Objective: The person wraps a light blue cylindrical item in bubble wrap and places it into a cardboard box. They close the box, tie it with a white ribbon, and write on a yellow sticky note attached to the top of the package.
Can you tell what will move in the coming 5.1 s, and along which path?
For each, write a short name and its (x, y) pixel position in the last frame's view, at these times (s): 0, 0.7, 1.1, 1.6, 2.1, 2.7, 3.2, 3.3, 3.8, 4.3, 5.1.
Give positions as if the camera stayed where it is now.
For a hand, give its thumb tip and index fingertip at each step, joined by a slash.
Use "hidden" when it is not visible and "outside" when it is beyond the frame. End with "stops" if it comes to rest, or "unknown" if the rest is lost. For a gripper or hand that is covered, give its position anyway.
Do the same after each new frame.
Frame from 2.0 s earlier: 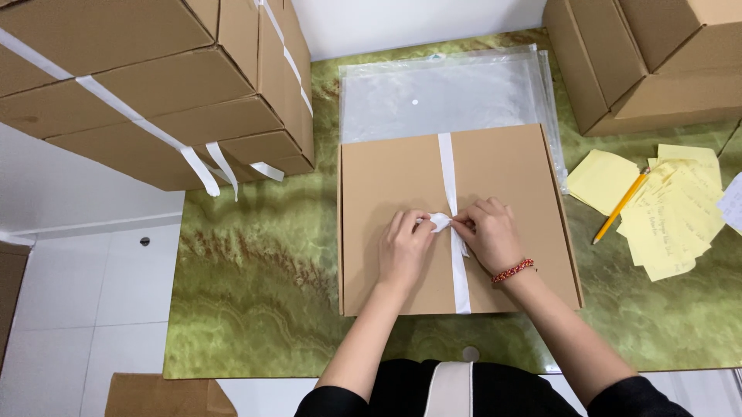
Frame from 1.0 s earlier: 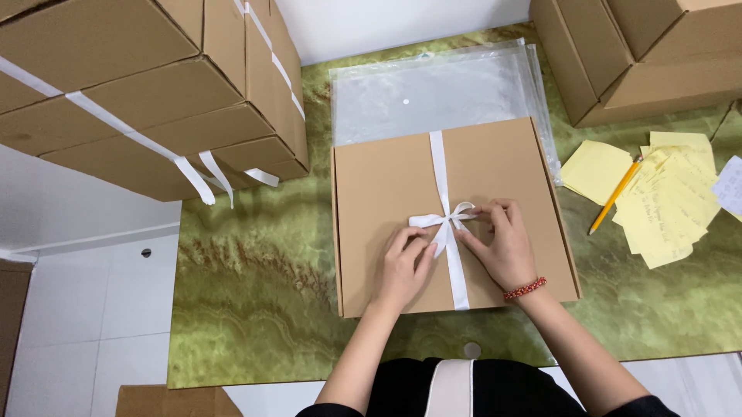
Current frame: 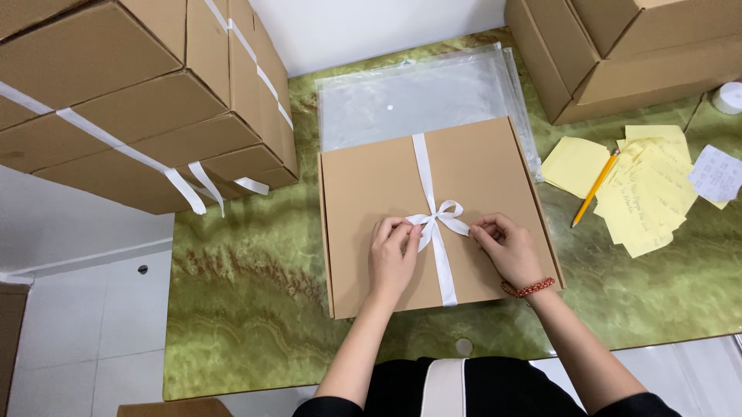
yellow sticky note: (575, 164) (575, 164) (575, 164) (589, 164) (590, 168) (594, 158) (537, 156) (500, 167) (473, 178) stops
yellow pencil: (595, 188) (595, 188) (595, 188) (595, 188) (595, 188) (595, 188) (595, 188) (612, 189) (607, 194) (637, 171) (509, 168)
left hand: (417, 228)/(416, 241) (521, 194)/(517, 195) (571, 185)/(573, 181) (574, 193)/(581, 171) (578, 186)/(574, 184) (589, 191)/(594, 185) (504, 168)/(519, 163) (466, 170)/(478, 182) (449, 190)/(449, 186) (450, 183)/(439, 150) (458, 195)/(429, 148)
right hand: (475, 230)/(473, 226) (569, 208)/(587, 217) (583, 216)/(592, 220) (587, 214)/(593, 221) (582, 202)/(598, 184) (580, 204)/(580, 192) (578, 192)/(587, 171) (596, 195)/(610, 183) (593, 215)/(591, 231) (579, 194)/(582, 191) (460, 175)/(459, 169)

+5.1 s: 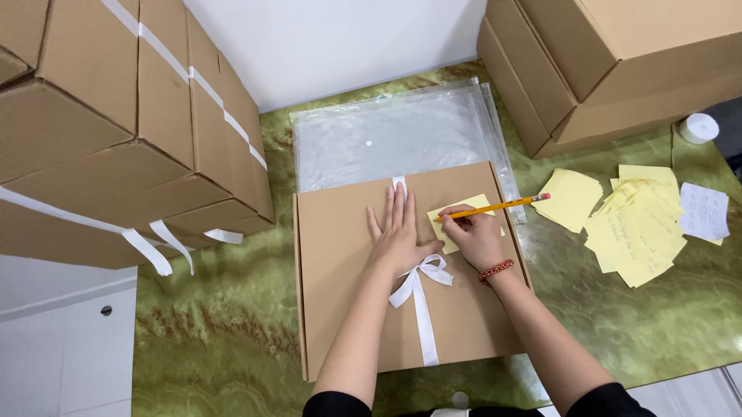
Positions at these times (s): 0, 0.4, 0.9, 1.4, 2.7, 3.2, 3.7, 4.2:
yellow sticky note: (464, 221) (464, 221) (464, 221) (464, 221) (462, 225) (449, 228) stops
yellow pencil: (493, 207) (490, 206) (494, 207) (495, 207) (522, 204) (500, 221) (496, 209) (495, 209)
left hand: (445, 246)/(411, 194) (444, 246)/(410, 194) (444, 246)/(422, 198) (444, 246)/(424, 199) (443, 245)/(433, 202) (442, 244)/(422, 200) (443, 244)/(421, 216) (442, 245)/(421, 215)
right hand: (445, 219)/(443, 213) (445, 221)/(442, 216) (447, 217)/(444, 214) (449, 218)/(444, 217) (469, 201)/(463, 200) (452, 208)/(452, 199) (444, 219)/(441, 216) (448, 219)/(444, 216)

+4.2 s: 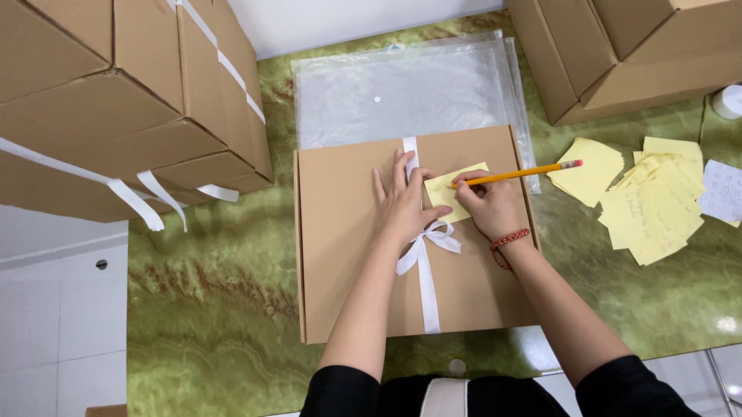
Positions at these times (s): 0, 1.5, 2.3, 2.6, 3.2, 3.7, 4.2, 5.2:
yellow pencil: (516, 175) (526, 169) (526, 172) (528, 170) (530, 170) (530, 171) (535, 173) (543, 168)
right hand: (459, 185)/(454, 183) (464, 185)/(461, 180) (467, 184)/(463, 181) (468, 185)/(463, 181) (471, 182)/(466, 178) (471, 181)/(466, 176) (473, 180)/(469, 176) (482, 180)/(477, 176)

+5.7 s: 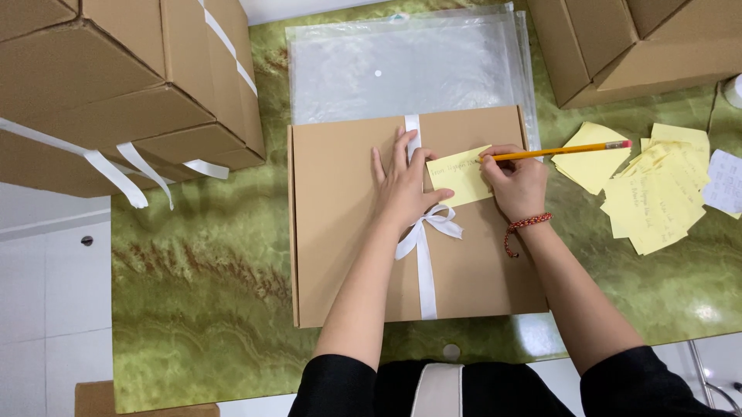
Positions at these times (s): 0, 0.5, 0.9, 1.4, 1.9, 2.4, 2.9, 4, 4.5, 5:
yellow pencil: (554, 152) (559, 166) (558, 165) (561, 163) (564, 160) (561, 165) (512, 171) (530, 159) (531, 169) (539, 166)
right hand: (488, 157)/(483, 155) (489, 163)/(486, 155) (493, 162)/(488, 156) (494, 163)/(489, 158) (499, 162)/(494, 157) (488, 163)/(483, 157) (450, 180)/(445, 176) (462, 172)/(455, 168) (465, 176)/(461, 172) (473, 175)/(466, 171)

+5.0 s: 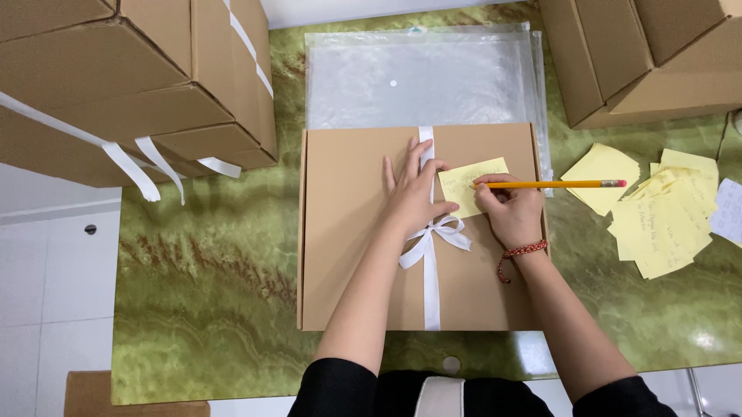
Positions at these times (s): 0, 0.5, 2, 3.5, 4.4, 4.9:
yellow sticky note: (475, 188) (475, 189) (475, 188) (476, 180) (404, 183) (407, 189)
yellow pencil: (550, 184) (546, 185) (557, 184) (589, 192) stops
left hand: (458, 211)/(447, 174) (459, 211)/(446, 173) (456, 211)/(446, 173) (453, 204)/(444, 150) (387, 204)/(367, 169) (391, 211)/(373, 171)
right hand: (483, 189)/(476, 185) (483, 188)/(477, 184) (489, 189)/(485, 184) (572, 214)/(588, 202) (462, 172)/(463, 153) (444, 182)/(429, 165)

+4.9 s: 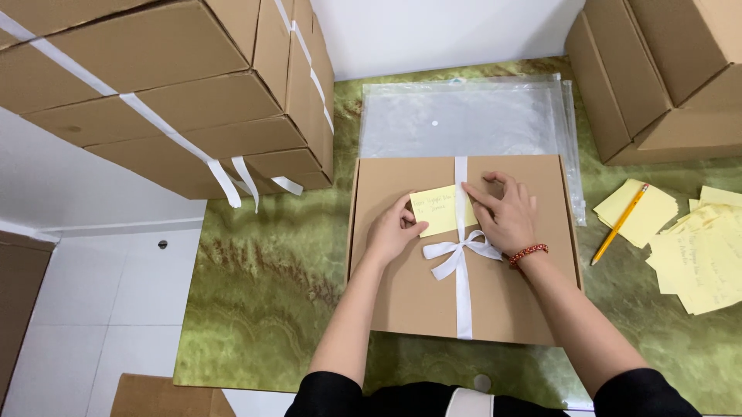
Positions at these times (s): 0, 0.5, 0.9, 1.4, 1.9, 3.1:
left hand: (428, 228)/(414, 193) (423, 230)/(406, 186) (408, 219)/(395, 194) (374, 258)/(360, 236) (362, 267)/(342, 255) outside
right hand: (477, 205)/(464, 189) (470, 209)/(461, 191) (504, 216)/(507, 184) (551, 290)/(556, 288) (587, 311)/(575, 279) unknown

